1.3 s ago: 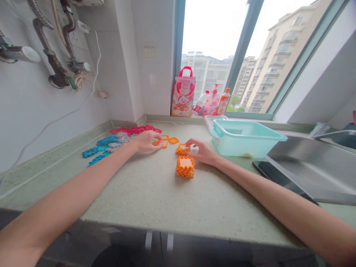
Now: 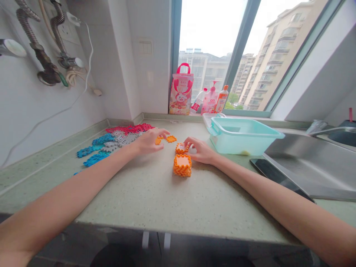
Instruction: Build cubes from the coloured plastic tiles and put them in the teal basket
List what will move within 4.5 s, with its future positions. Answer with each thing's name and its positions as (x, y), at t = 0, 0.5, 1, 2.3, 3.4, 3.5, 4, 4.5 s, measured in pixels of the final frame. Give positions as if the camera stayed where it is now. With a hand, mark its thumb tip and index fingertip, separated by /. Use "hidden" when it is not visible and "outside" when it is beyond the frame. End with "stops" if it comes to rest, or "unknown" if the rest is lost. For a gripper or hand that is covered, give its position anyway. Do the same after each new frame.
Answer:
orange plastic tile: (171, 139) (171, 139) (173, 139) (164, 137) hidden hidden hidden hidden
left hand: (162, 146)/(171, 137) (164, 143)/(165, 138) (169, 137)/(175, 136) (165, 145)/(166, 139) (175, 138)/(179, 133) (170, 133)/(175, 132) (165, 131)/(172, 131) (164, 130)/(171, 132)
right hand: (185, 154)/(185, 148) (189, 137)/(190, 138) (192, 134)/(189, 137) (191, 136)/(188, 135) (188, 141)/(185, 133) (184, 145)/(181, 131) (183, 152)/(177, 136) (187, 155)/(173, 143)

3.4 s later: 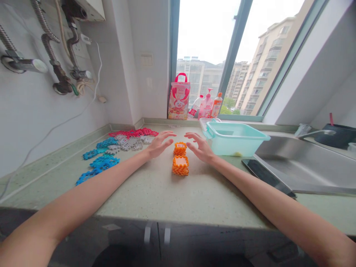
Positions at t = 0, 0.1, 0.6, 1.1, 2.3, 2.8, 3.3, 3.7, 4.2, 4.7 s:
small orange tile stack: (180, 149) (180, 149) (180, 149) (181, 148) (226, 125) (226, 131) hidden hidden hidden hidden
left hand: (174, 140)/(177, 137) (169, 136)/(174, 135) (164, 134)/(171, 135) (164, 133)/(170, 135) (162, 133)/(167, 140) (162, 134)/(167, 145) (164, 135)/(167, 146) (165, 135)/(167, 146) (164, 136)/(168, 141) (164, 136)/(168, 142)
right hand: (186, 144)/(183, 137) (182, 147)/(179, 134) (181, 154)/(176, 139) (185, 157)/(172, 145) (224, 128)/(222, 121) (225, 135)/(221, 139) (222, 131)/(221, 133) (193, 145)/(184, 134) (179, 177)/(166, 162) (181, 172)/(167, 162)

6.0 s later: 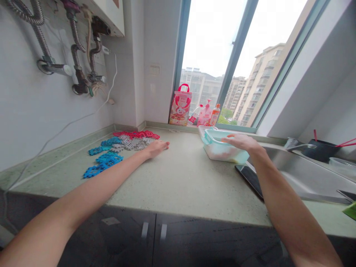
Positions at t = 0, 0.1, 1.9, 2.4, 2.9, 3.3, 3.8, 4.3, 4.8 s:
bunch of grey tiles: (133, 143) (133, 143) hidden (155, 149) (150, 145) (153, 146) (162, 152) (165, 154) (177, 154)

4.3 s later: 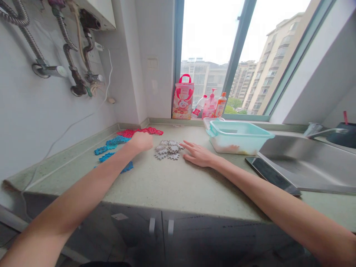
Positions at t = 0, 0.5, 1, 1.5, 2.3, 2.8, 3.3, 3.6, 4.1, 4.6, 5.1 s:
bunch of grey tiles: (168, 150) (181, 149) (179, 149) (177, 150) (176, 149) (178, 150) (180, 154) (178, 155) (178, 163) (180, 159) (180, 162)
bunch of grey tiles: hidden hidden hidden hidden hidden hidden (166, 153) (168, 146) (176, 144) (173, 148) (171, 143)
right hand: (184, 156)/(179, 145) (191, 153)/(189, 149) (194, 150)/(195, 146) (187, 154)/(184, 145) (185, 154)/(181, 146) (189, 156)/(183, 149) (178, 158)/(175, 151) (181, 162)/(177, 156) (182, 170)/(177, 164) (183, 163)/(181, 157) (180, 169)/(176, 162)

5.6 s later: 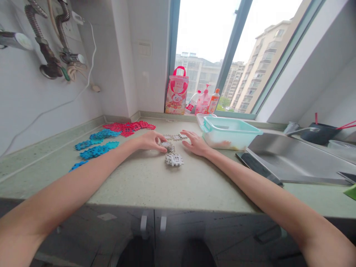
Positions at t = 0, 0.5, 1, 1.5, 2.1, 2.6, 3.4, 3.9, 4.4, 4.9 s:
bunch of grey tiles: (174, 159) (174, 159) (174, 159) (174, 159) (174, 159) (174, 159) (171, 160) (173, 163) (173, 164) (190, 144)
left hand: (166, 151)/(167, 143) (169, 153)/(170, 145) (169, 153)/(170, 144) (165, 141)/(166, 138) (169, 149)/(171, 139) (168, 154)/(165, 149) stops
right hand: (183, 141)/(180, 134) (187, 140)/(184, 138) (183, 139)/(183, 134) (182, 145)/(182, 141) (181, 144)/(181, 139) (170, 148)/(169, 143) (175, 163)/(167, 155) (173, 172)/(166, 164) (173, 172)/(165, 166) (187, 148)/(183, 142)

